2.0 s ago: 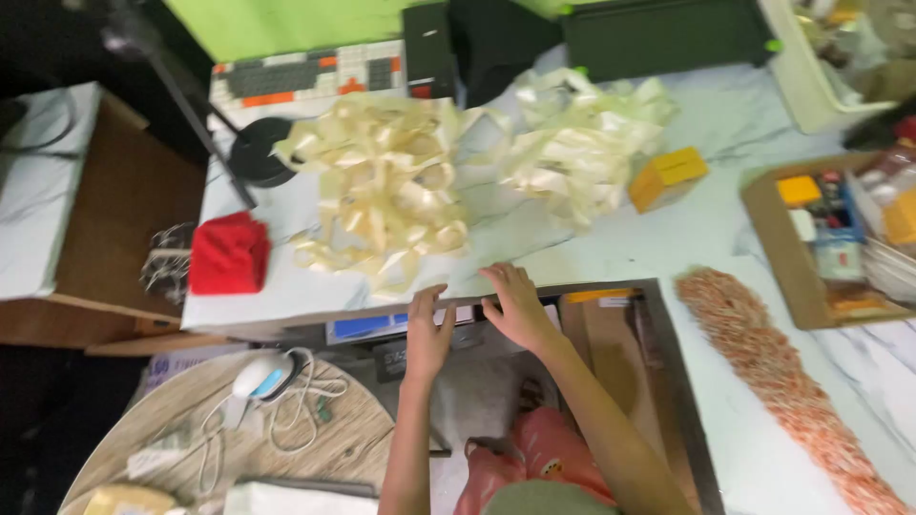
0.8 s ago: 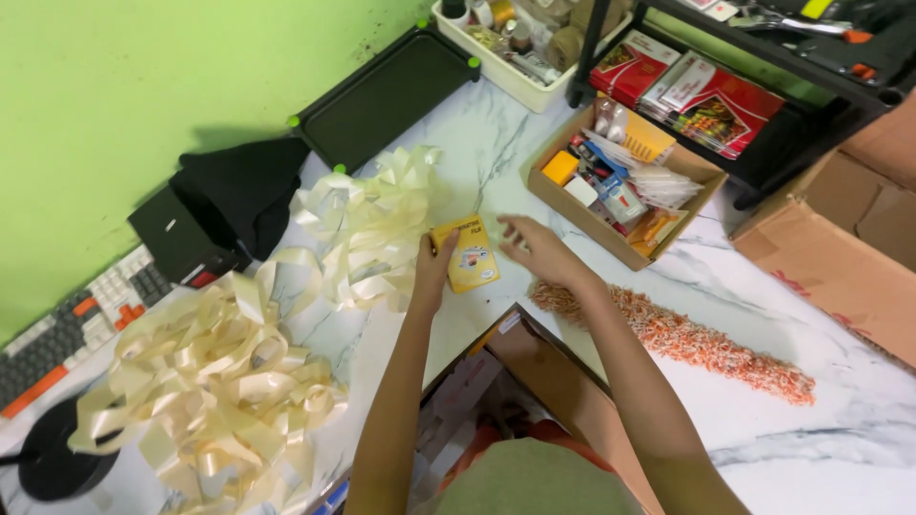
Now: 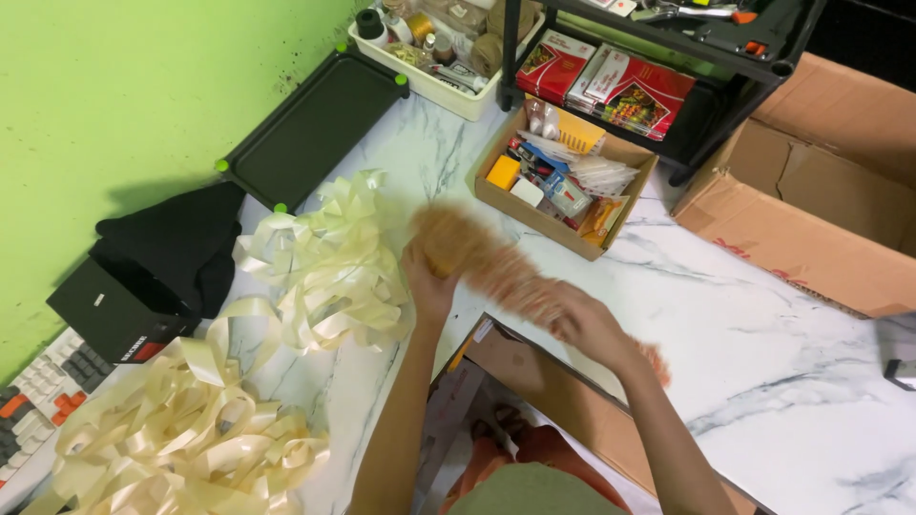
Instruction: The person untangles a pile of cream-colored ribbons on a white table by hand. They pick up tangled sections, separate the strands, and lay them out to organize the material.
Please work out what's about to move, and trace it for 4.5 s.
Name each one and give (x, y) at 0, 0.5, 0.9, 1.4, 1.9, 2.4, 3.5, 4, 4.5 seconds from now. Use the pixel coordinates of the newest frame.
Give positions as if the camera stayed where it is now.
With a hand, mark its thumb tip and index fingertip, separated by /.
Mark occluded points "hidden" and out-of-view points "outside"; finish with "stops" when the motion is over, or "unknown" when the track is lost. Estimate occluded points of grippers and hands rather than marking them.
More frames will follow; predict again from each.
small yellow box: (438, 252) (427, 232) (426, 227) (470, 218) (652, 98) (652, 80) (700, 75) (718, 90) (718, 90)
orange and white fluffy duster: (532, 293) (509, 234) (501, 291) (580, 285) (629, 308) stops
left hand: (462, 265)/(425, 233) (396, 229)/(402, 223) (385, 222)/(410, 204) (439, 201)/(444, 189) (629, 93)/(605, 72) (665, 92)/(632, 53) (681, 77)/(699, 52) (587, 147)/(595, 134) (526, 214)/(525, 210)
right hand: (569, 315)/(552, 272) (533, 284)/(518, 249) (508, 298)/(499, 263) (573, 290)/(559, 251) (628, 295)/(618, 256) (618, 149)/(658, 102) (618, 137)/(639, 116) (610, 195)/(609, 171) (588, 231)/(618, 185)

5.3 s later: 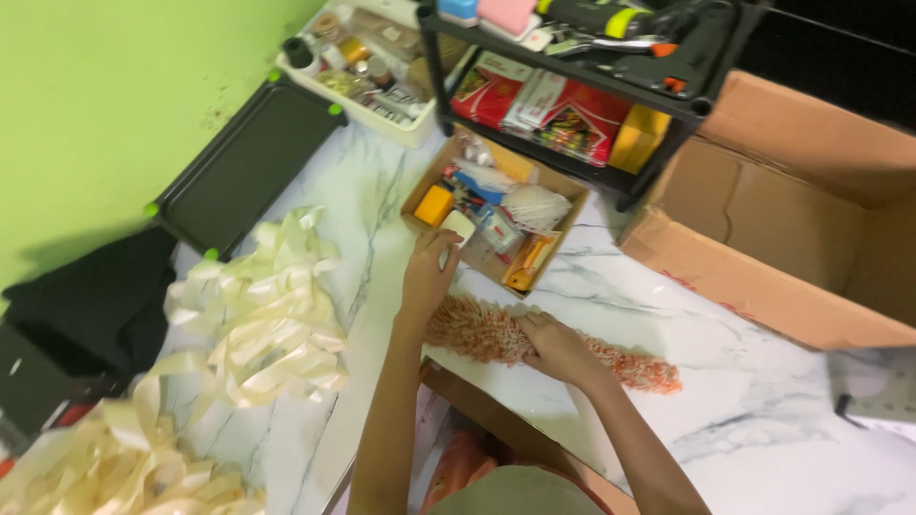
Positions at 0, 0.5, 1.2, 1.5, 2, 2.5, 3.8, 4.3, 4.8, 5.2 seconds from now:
orange and white fluffy duster: (547, 345) (488, 308) (453, 301) stops
pale ivory ribbon pile: (261, 318) (261, 318) (275, 337) (271, 325) (281, 322) (270, 324) (296, 297) stops
golden cream ribbon pile: (122, 465) (122, 465) (122, 465) (122, 465) (122, 465) (122, 465) outside outside hidden outside
left hand: (456, 248)/(458, 240) (269, 368)/(235, 362) (241, 402)/(255, 397) (215, 421)/(229, 410) (233, 416)/(252, 415) (278, 377)/(281, 366) outside outside outside outside
right hand: (528, 360)/(517, 320) (456, 318)/(429, 289) (272, 275)/(255, 277) (294, 219)/(279, 212) (312, 196)/(289, 203) (306, 401)/(223, 338) outside outside outside (141, 378)/(125, 383)

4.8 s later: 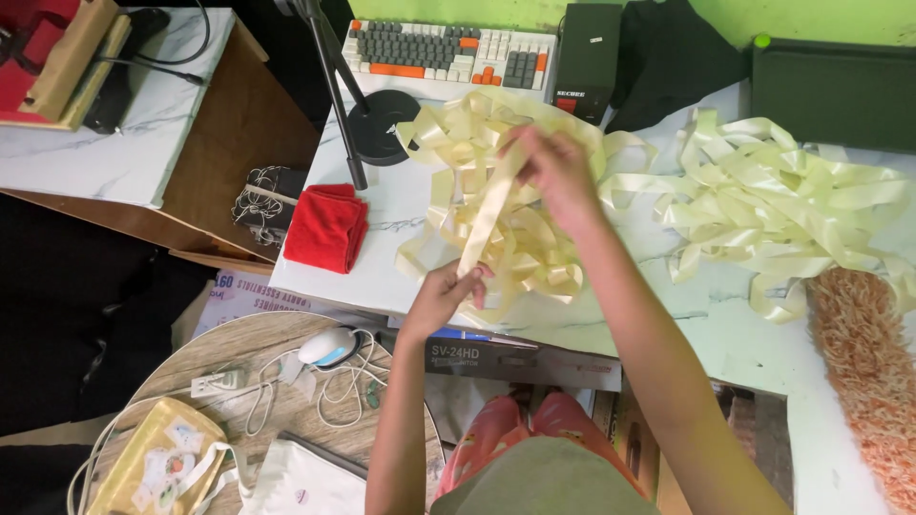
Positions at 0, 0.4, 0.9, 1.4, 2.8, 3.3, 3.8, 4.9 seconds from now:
golden cream ribbon pile: (501, 193) (500, 195) (502, 192) (499, 195) (515, 179) (519, 170) (536, 167) (541, 169)
left hand: (479, 272)/(490, 275) (387, 256)/(398, 268) (367, 246)/(375, 248) (442, 243)/(419, 223) (489, 244)/(506, 238) (537, 244)/(541, 248) (550, 258)/(550, 245) (558, 264)/(557, 266)
right hand: (530, 133)/(512, 139) (642, 121)/(625, 111) (492, 248)/(480, 227) (454, 190)/(446, 197) (546, 202)/(546, 194) (555, 248)/(557, 241) (568, 259)/(573, 241) (573, 250)/(580, 241)

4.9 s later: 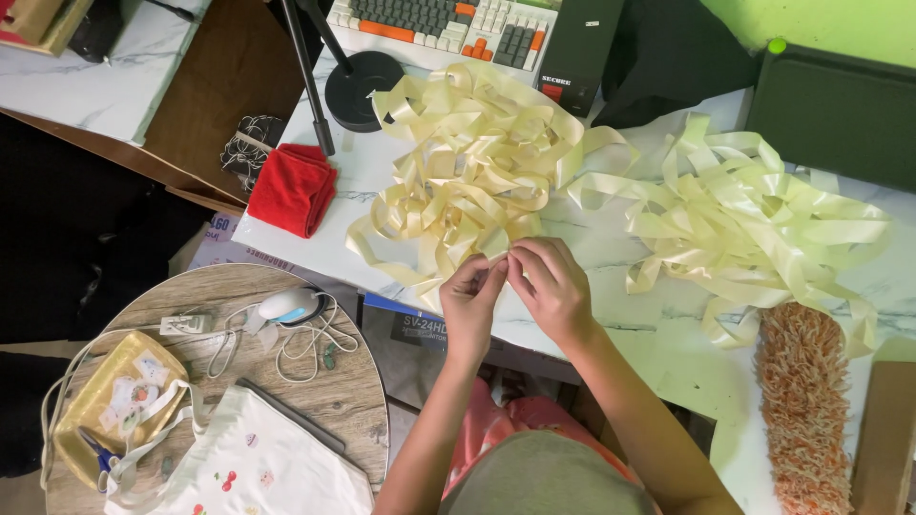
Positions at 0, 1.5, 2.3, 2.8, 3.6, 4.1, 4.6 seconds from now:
left hand: (505, 265)/(504, 267) (510, 281)/(511, 266) (511, 278)/(512, 264) (509, 274)/(510, 266) (514, 281)/(509, 273) stops
right hand: (514, 256)/(518, 249) (512, 270)/(527, 255) (520, 266)/(523, 254) (526, 266)/(529, 253) (526, 271)/(528, 261) (527, 276)/(536, 267) (534, 268)/(539, 260)

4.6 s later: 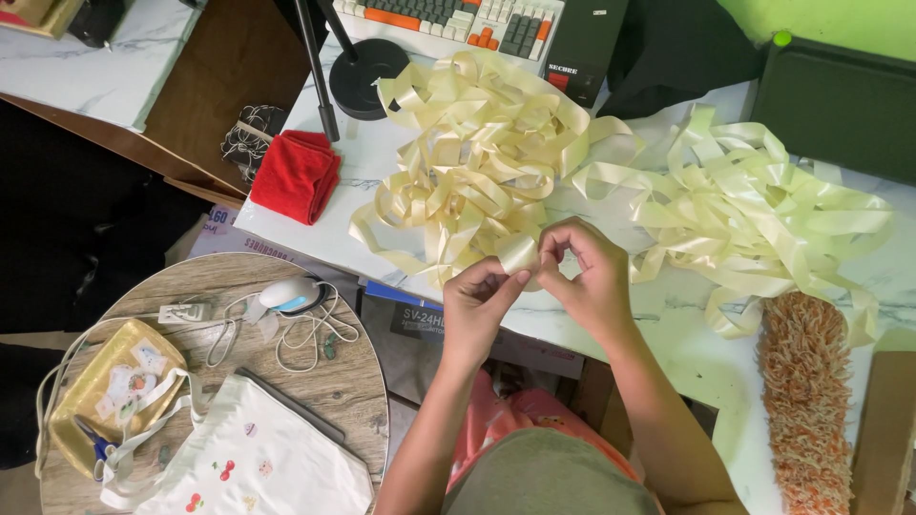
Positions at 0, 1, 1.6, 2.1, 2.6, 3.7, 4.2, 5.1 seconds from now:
golden cream ribbon pile: (474, 160) (475, 160) (474, 160) (473, 161) (472, 159) (476, 188) stops
small strip of clear tape: hidden (525, 261) (537, 249) (528, 252) (533, 255) (521, 261) (448, 305) (347, 384)
left hand: (523, 275)/(524, 271) (510, 267)/(507, 256) (461, 229)/(476, 231) (511, 260)/(500, 240) (480, 231)/(490, 238) (485, 252)/(474, 221) (434, 315)/(433, 304) (334, 397)/(347, 387)
right hand: (542, 260)/(547, 253) (540, 262)/(540, 260) (552, 255)/(545, 257) (555, 248)/(554, 254) (550, 250)/(543, 254) (538, 256)/(535, 261) (483, 286)/(476, 289) (349, 381)/(349, 373)

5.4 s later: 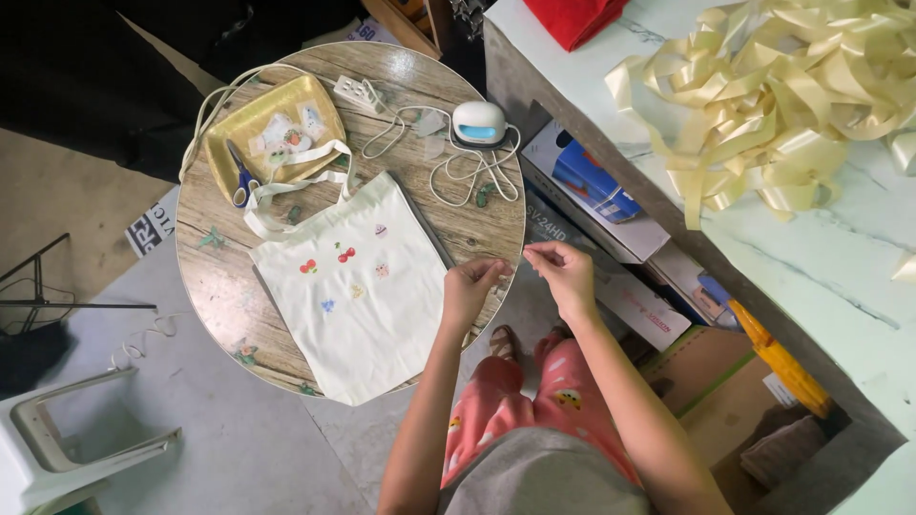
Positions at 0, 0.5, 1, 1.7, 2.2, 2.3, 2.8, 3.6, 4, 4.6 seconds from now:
golden cream ribbon pile: (773, 100) (773, 100) (773, 100) (773, 100) (773, 100) (773, 100) (773, 100) (773, 100) (773, 100) (753, 93)
small strip of clear tape: (517, 260) (507, 268) (502, 267) (502, 271) (505, 269) (506, 270) (499, 267) hidden hidden hidden
left hand: (500, 264)/(505, 265) (495, 266)/(494, 264) (491, 260)/(486, 262) (500, 267)/(489, 263) (498, 269)/(489, 266) (496, 269)/(489, 266) (486, 263)/(482, 262) (499, 251)/(496, 246) (653, 206)/(648, 188) (714, 161)/(719, 157)
right hand: (525, 254)/(525, 249) (517, 267)/(521, 259) (499, 267)/(512, 259) (496, 274)/(513, 257) (510, 275)/(519, 263) (511, 273)/(521, 263) (499, 269)/(510, 259) (532, 276)/(550, 255) (665, 209)/(666, 199) (690, 214)/(681, 220)

